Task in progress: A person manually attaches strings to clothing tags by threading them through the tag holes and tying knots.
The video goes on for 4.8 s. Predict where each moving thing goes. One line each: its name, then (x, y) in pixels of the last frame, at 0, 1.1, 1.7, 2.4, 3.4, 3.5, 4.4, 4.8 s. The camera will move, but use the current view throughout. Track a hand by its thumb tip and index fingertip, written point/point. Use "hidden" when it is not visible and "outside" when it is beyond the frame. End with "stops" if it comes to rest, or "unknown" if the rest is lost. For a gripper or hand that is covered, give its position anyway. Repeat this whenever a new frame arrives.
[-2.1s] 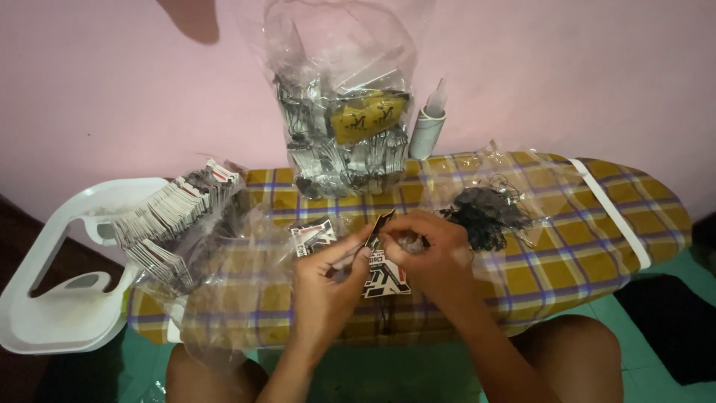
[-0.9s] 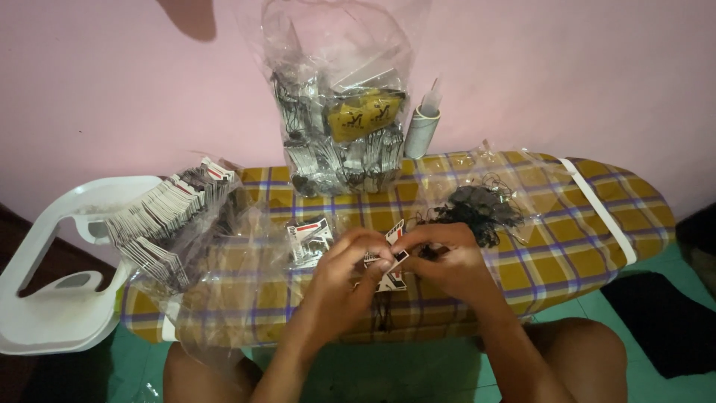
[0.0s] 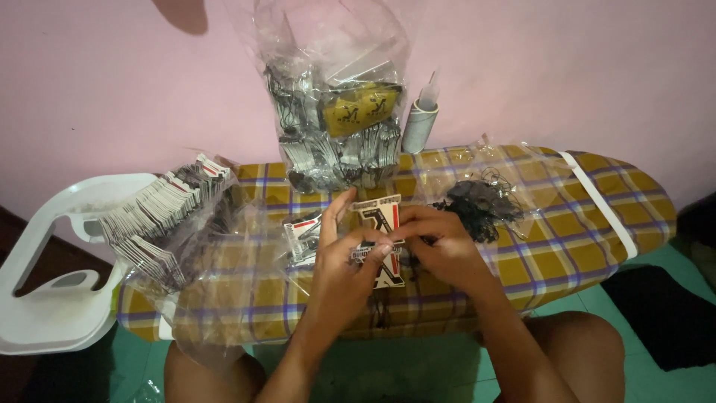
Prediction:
white, black and red clothing tag: (377, 222) (359, 228) (336, 212) (344, 197) (317, 164) (324, 165) (333, 170) (370, 195)
thin black string: hidden hidden hidden hidden (416, 188) (413, 186) (438, 210) (420, 219)
left hand: (388, 241)/(392, 248) (367, 238)/(353, 218) (338, 222)/(324, 211) (354, 205)/(334, 198) (326, 168)/(305, 161) (335, 172)/(314, 162) (343, 177)/(326, 168) (382, 202)/(367, 182)
right hand: (400, 233)/(385, 240) (391, 248)/(392, 193) (447, 230)/(453, 231) (480, 206)/(466, 184) (454, 202)/(453, 194) (455, 198)/(455, 193) (447, 221)/(448, 211) (425, 224)/(428, 216)

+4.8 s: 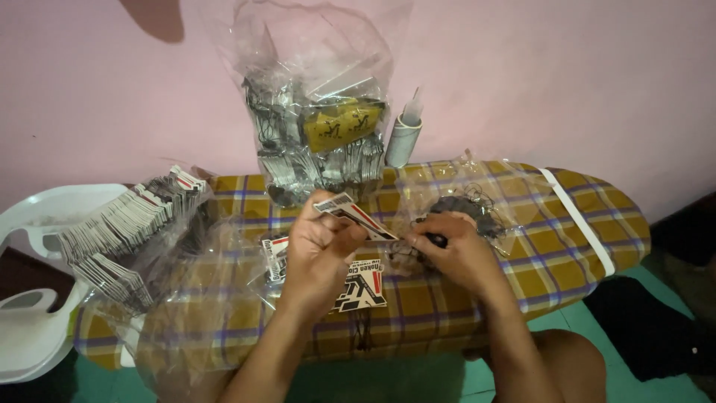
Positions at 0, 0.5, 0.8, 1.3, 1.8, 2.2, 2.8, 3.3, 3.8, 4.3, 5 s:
white, black and red clothing tag: (354, 216) (358, 202) (364, 199) (359, 199) (363, 204) (362, 209) (360, 209) (336, 196) (382, 237) (364, 253) (363, 279)
thin black string: (405, 238) (394, 244) (391, 242) (386, 239) (380, 236) (376, 236) (376, 238) (350, 244) (387, 260) (384, 283) (363, 327)
left hand: (366, 223)/(351, 201) (366, 212)/(355, 191) (370, 211)/(357, 190) (364, 209)/(355, 191) (376, 216)/(361, 196) (377, 229)/(364, 209) (366, 230)/(352, 220) (342, 210)/(330, 197) (388, 253)/(377, 230) (370, 266)/(364, 210) (367, 293)/(360, 271)
right hand: (410, 243)/(413, 235) (393, 259)/(395, 254) (411, 244)/(407, 200) (375, 255)/(380, 238) (375, 247)/(387, 229) (378, 241)/(421, 215) (376, 235)/(384, 237) (356, 281)/(355, 264) (371, 259)/(375, 252) (392, 293)/(382, 285) (401, 335)/(399, 333)

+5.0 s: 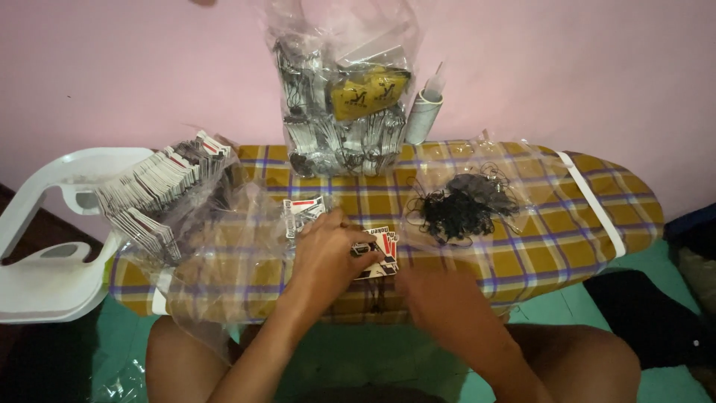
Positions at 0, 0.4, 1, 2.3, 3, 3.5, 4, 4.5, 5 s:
white, black and red clothing tag: (303, 215) (303, 215) (303, 215) (303, 215) (318, 214) (294, 214) (336, 219) (386, 187) (369, 173)
thin black string: hidden hidden hidden hidden hidden hidden (446, 192) (422, 187) (392, 208)
left hand: (381, 258)/(375, 238) (388, 252)/(384, 245) (306, 258)/(306, 263) (313, 228)/(312, 226) (317, 228)/(317, 223) (293, 232)/(297, 228) (341, 222)/(345, 213) (387, 208)/(387, 192) (373, 211)/(376, 211)
right hand: (412, 299)/(410, 297) (453, 247)/(449, 250) (449, 226)/(440, 215) (495, 185)/(496, 170) (432, 223)/(429, 215) (432, 211)/(431, 203) (452, 197)/(452, 196) (435, 183)/(441, 183) (394, 214)/(387, 216)

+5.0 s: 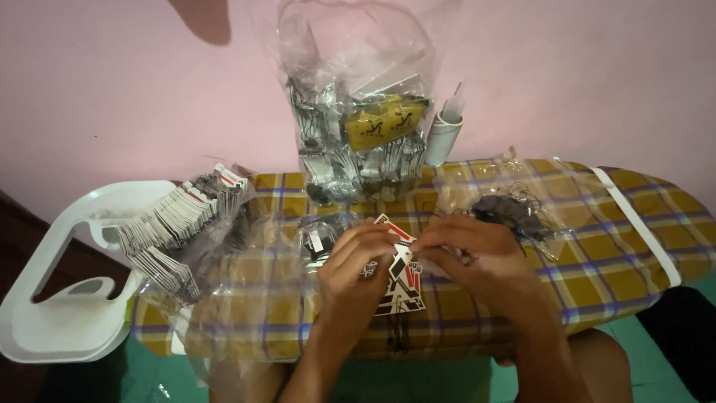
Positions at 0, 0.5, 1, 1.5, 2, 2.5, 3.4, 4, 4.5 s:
white, black and red clothing tag: (389, 237) (388, 247) (387, 256) (392, 249) (379, 243) (383, 266) (393, 270) (394, 288) (394, 288)
thin black string: (414, 246) (410, 247) (406, 248) (407, 247) (413, 237) (435, 258) (400, 323) hidden hidden
left hand: (394, 249)/(397, 250) (399, 253)/(406, 253) (392, 250)/(398, 248) (395, 253)/(396, 243) (388, 249)/(389, 236) (390, 267)/(397, 258) (362, 288)/(388, 280) (307, 266)/(311, 263) (316, 266)/(312, 252)
right hand: (416, 254)/(410, 255) (423, 256)/(408, 258) (432, 249)/(410, 251) (409, 253)/(406, 243) (427, 247)/(420, 240) (467, 265)/(458, 271) (425, 386)/(409, 362) (456, 323)/(439, 298) (484, 287)/(471, 262)

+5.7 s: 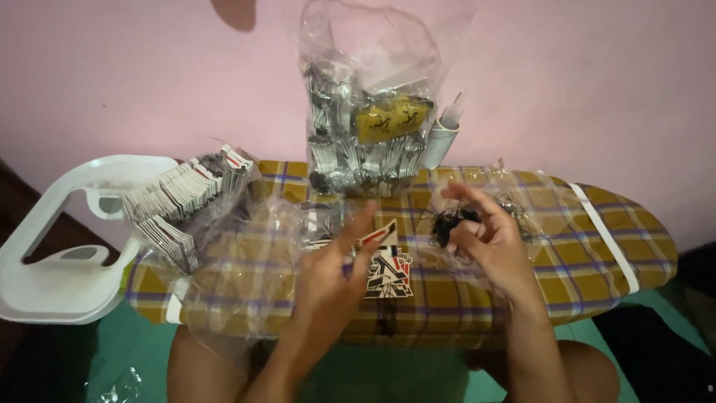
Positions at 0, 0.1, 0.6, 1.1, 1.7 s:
white, black and red clothing tag: (375, 240) (387, 245) (382, 266) (390, 269) (388, 241)
thin black string: (451, 244) (452, 246) (402, 277) (428, 249) (432, 241)
left hand: (369, 240)/(370, 197) (374, 253)/(394, 240) (409, 258)/(412, 251) (415, 269)/(416, 267) (396, 257)/(388, 220)
right hand: (452, 225)/(452, 186) (451, 233)/(457, 176) (400, 277)/(393, 208) (487, 202)/(480, 189) (435, 243)/(445, 231)

